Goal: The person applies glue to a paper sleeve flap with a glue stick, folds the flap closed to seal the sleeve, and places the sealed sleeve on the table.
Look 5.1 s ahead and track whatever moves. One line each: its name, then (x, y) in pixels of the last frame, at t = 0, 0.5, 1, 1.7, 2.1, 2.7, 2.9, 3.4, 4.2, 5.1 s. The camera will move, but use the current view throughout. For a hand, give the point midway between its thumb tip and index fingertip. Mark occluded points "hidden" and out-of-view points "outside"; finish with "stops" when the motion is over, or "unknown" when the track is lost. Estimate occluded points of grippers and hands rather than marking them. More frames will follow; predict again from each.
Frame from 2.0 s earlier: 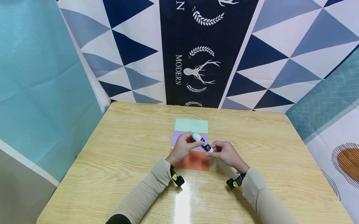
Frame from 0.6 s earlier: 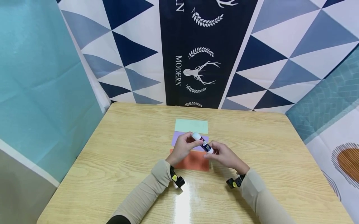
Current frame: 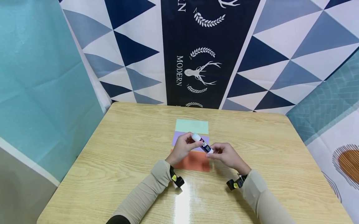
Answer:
right hand: (213, 154) (213, 155) (214, 161) (213, 155) (214, 155) (212, 152) (213, 154) (214, 155) (214, 152) (217, 145)

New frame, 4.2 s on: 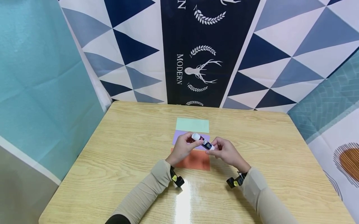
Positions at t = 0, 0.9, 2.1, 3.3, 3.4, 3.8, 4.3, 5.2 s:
dark blue and white glue stick: (204, 142) (204, 140) (206, 145) (211, 143) (212, 143) (216, 139) (221, 138) (226, 141)
left hand: (208, 141) (207, 140) (210, 145) (212, 145) (211, 144) (210, 141) (213, 142) (220, 143)
right hand: (215, 151) (217, 144) (211, 148) (215, 145) (216, 145) (220, 140) (224, 138) (231, 142)

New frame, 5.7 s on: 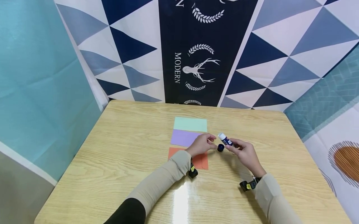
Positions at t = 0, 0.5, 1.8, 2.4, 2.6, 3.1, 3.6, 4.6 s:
dark blue glue stick cap: (220, 147) (221, 148) (216, 148) (212, 144) (211, 144) (210, 142) (206, 141) (206, 138)
left hand: (223, 143) (228, 146) (223, 150) (220, 146) (219, 145) (218, 143) (214, 142) (213, 138)

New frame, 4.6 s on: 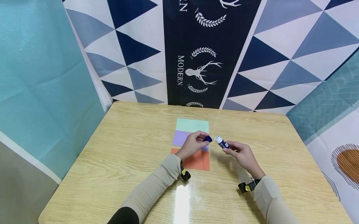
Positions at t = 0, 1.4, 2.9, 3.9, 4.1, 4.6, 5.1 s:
dark blue and white glue stick: (225, 146) (221, 149) (220, 149) (219, 151) stops
dark blue glue stick cap: (208, 139) (207, 142) (209, 144) (206, 146) stops
left hand: (215, 139) (215, 141) (216, 143) (214, 147) stops
right hand: (229, 145) (225, 150) (222, 149) (219, 152) stops

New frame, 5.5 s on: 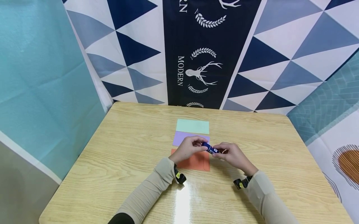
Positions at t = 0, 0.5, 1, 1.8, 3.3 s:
dark blue and white glue stick: (218, 151) (217, 149) (219, 147) (227, 148) (231, 151)
dark blue glue stick cap: (206, 146) (207, 144) (210, 142) (218, 143) (222, 148)
left hand: (214, 145) (210, 143) (207, 141) (201, 139) (191, 137)
right hand: (218, 152) (218, 151) (222, 148) (230, 149) (235, 153)

